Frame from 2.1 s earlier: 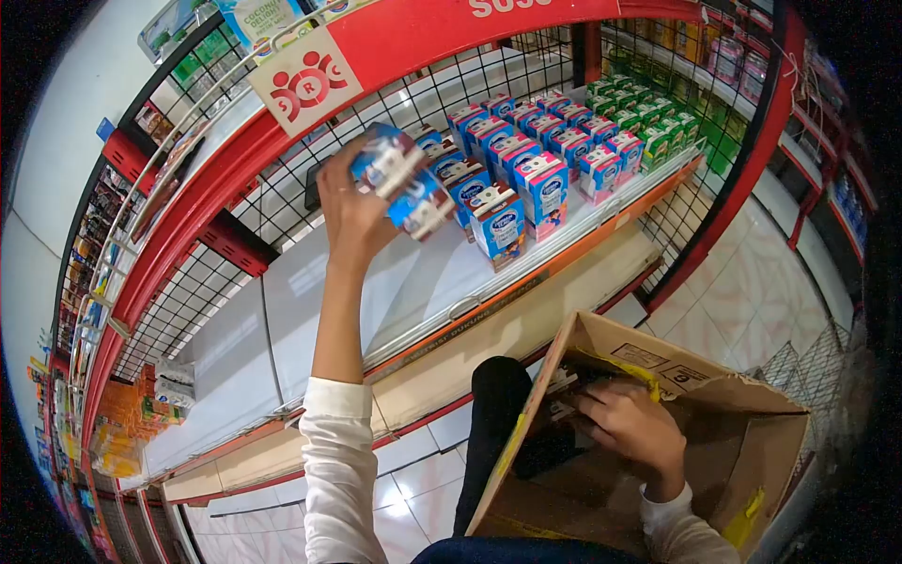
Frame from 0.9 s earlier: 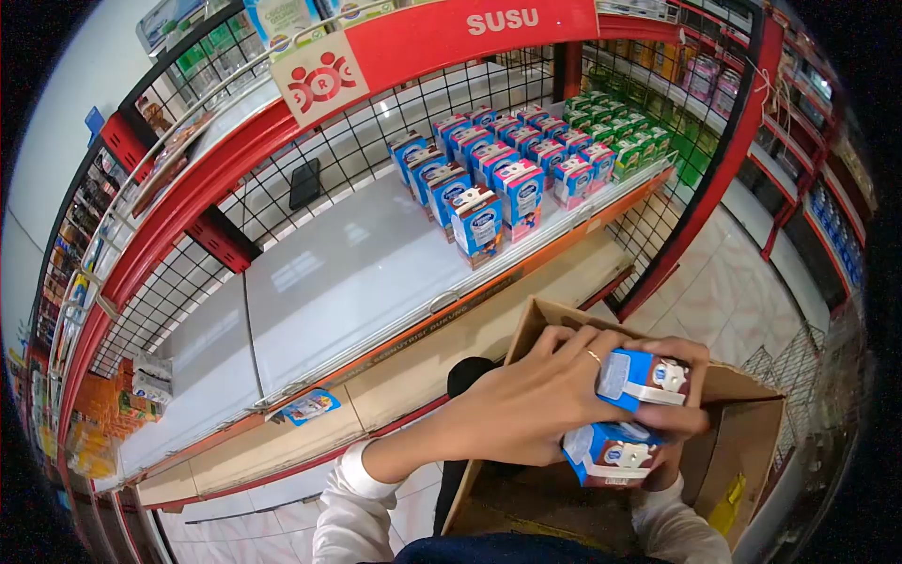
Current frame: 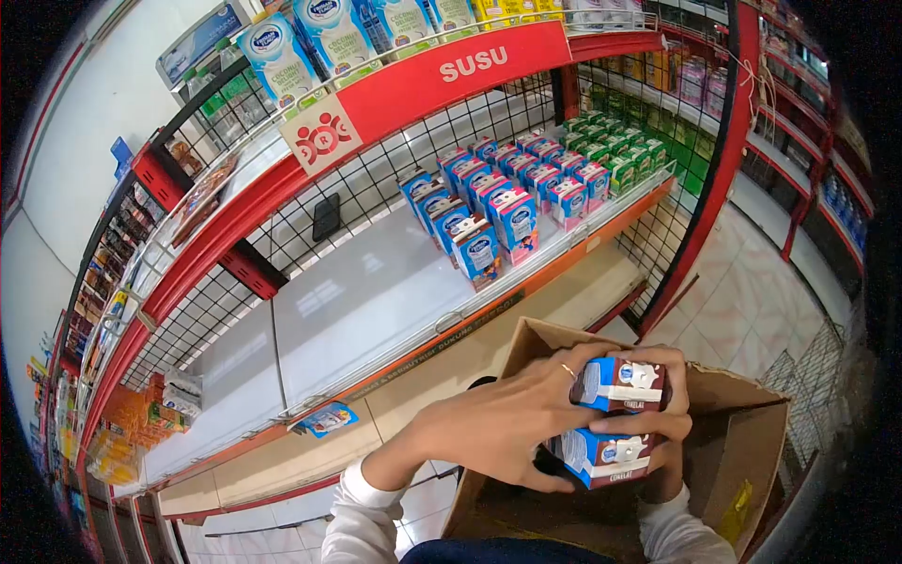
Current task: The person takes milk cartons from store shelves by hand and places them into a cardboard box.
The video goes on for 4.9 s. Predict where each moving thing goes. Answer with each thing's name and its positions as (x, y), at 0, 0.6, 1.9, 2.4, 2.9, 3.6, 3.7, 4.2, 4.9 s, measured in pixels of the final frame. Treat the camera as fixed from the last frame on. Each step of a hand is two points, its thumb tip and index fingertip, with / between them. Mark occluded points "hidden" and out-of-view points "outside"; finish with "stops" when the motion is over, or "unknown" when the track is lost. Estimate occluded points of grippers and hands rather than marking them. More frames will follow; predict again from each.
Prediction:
pair of blue chocolate milk cartons: (612, 420) (567, 446) (527, 449) (536, 452) stops
left hand: (567, 479)/(612, 422) (414, 213)/(411, 196) (434, 229)/(421, 194) stops
right hand: (591, 446)/(596, 422) (585, 478)/(550, 454) (549, 466)/(512, 455) (537, 444)/(513, 427) (528, 413)/(517, 415) stops

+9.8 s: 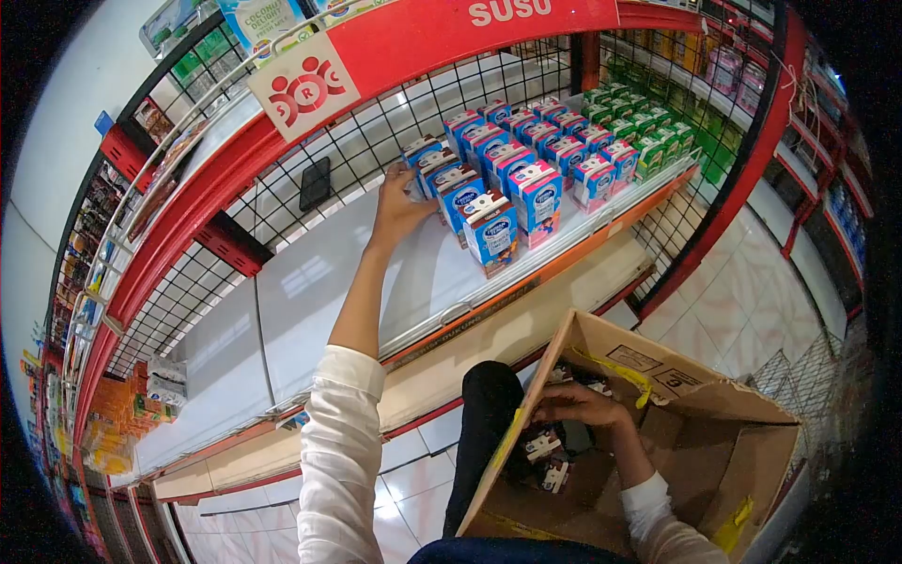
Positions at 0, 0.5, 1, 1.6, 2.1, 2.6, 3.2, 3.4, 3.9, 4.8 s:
pair of blue chocolate milk cartons: (431, 164) (387, 146) (473, 178) (578, 343) (630, 407) (614, 436) (571, 421) (580, 416) (561, 404) (546, 400)
left hand: (441, 200)/(428, 167) (408, 184)/(391, 147) (472, 223)/(441, 174) (554, 445)/(549, 327) (580, 468)/(629, 413) (577, 490)/(625, 439) (604, 478)/(643, 354) (611, 470)/(639, 356) (492, 157)/(484, 139) (488, 192)/(494, 185)
right hand: (544, 415)/(527, 411) (544, 417)/(528, 411) (544, 419)/(524, 408) (550, 430)/(532, 424) (602, 468)/(593, 385) (583, 487)/(578, 413) (579, 475)/(589, 369) (583, 465)/(593, 373) (566, 440)/(574, 376) (533, 421)/(541, 367)

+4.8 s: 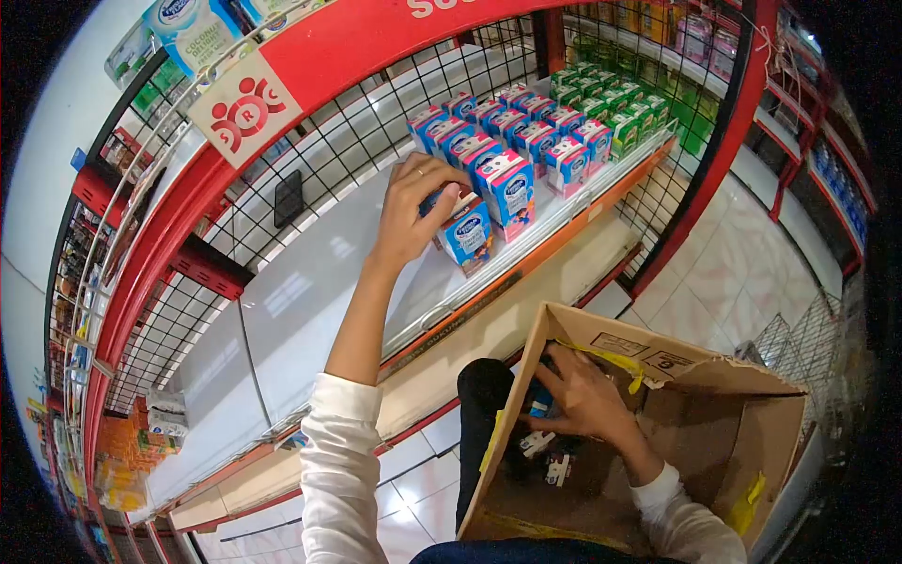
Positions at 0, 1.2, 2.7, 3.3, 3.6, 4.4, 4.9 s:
left hand: (455, 190)/(461, 182) (441, 187)/(451, 182) (451, 184)/(445, 186) (452, 186)/(442, 189) (452, 181)/(446, 185) (487, 227)/(446, 171) (481, 246)/(442, 209)

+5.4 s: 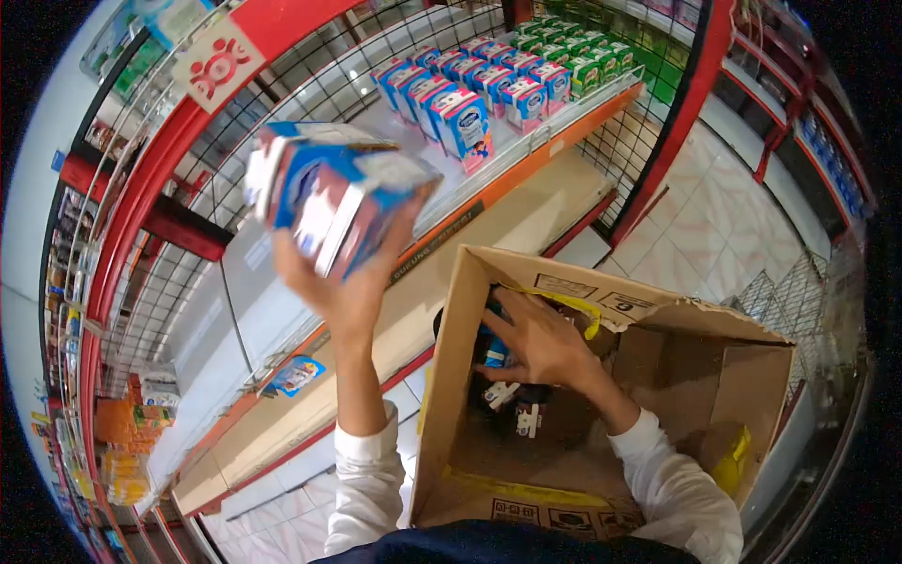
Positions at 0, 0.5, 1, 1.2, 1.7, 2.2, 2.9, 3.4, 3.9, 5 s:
pair of blue chocolate milk cartons: (495, 338) (486, 368) (477, 396) (474, 406) (476, 409) hidden hidden hidden hidden hidden
pair of blue chocolate milk cartons: (338, 195) (506, 514) (392, 498) (211, 391) (231, 337) (227, 337) (224, 336) (221, 341) (221, 342) (230, 340)
blue chocolate milk carton: hidden hidden hidden hidden hidden hidden hidden hidden (487, 359) (452, 427)
open cardboard box: (599, 402) (579, 378) (568, 404) (524, 407) (518, 403) (536, 391) (474, 382) (428, 428) (477, 418) (477, 418)
left hand: (405, 211)/(321, 181) (468, 536)/(494, 514) (375, 521)/(372, 506) (250, 415)/(204, 407) (256, 360)/(225, 325) (252, 363)/(219, 321) (247, 356)/(225, 327) (243, 359)/(225, 332) (241, 363)/(224, 333) (400, 479)/(381, 466)
right hand: (485, 367)/(478, 304) (521, 425)/(497, 380) (452, 413)/(420, 360) (457, 409)/(422, 345) (463, 411)/(430, 347) (483, 400)/(456, 339) (465, 373)/(452, 328) (428, 406)/(403, 347) (520, 370)/(479, 357) (461, 434)/(455, 405)

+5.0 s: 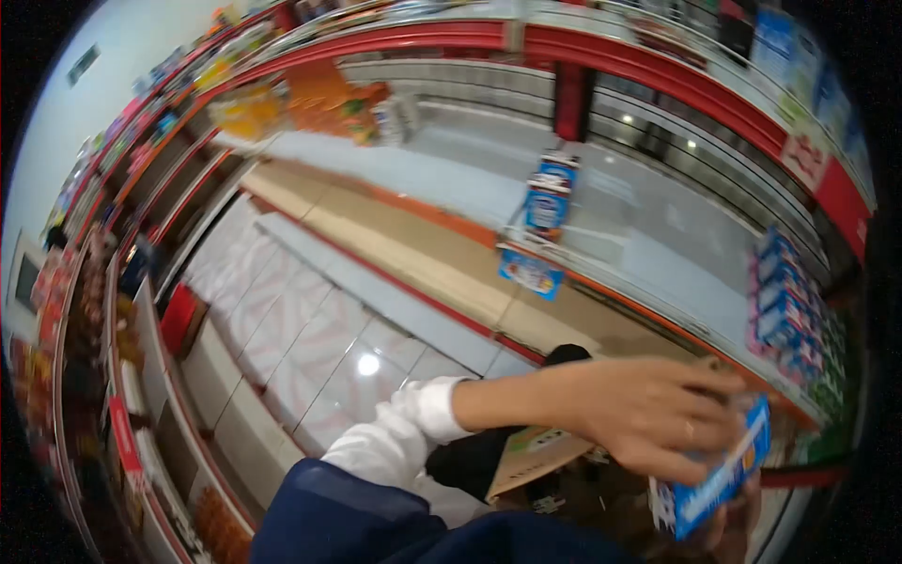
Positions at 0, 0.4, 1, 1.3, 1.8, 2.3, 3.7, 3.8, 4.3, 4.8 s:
blue chocolate milk carton: (712, 472) (661, 191) (577, 159) (567, 160) (574, 164) (578, 164) (588, 162) stops
blue chocolate milk carton: hidden (601, 453) (601, 453) (601, 453) (601, 453) (601, 442) (702, 540) (721, 525) (648, 216) (627, 233)
left hand: (669, 470)/(690, 455) (634, 205)/(637, 167) (542, 161)/(549, 131) (530, 169)/(530, 132) (530, 160)/(534, 131) (544, 161)/(548, 133) (703, 504)/(742, 486) (715, 488)/(754, 467) (640, 228)/(659, 183) (620, 229)/(655, 205)
right hand: (691, 478)/(743, 466) (706, 458)/(730, 442) (700, 456)/(708, 436) (662, 446)/(672, 424) (623, 470)/(631, 430) (608, 439)/(607, 403) (700, 556)/(710, 563) (701, 545)/(716, 554) (735, 459)/(768, 435) (732, 445)/(753, 423)

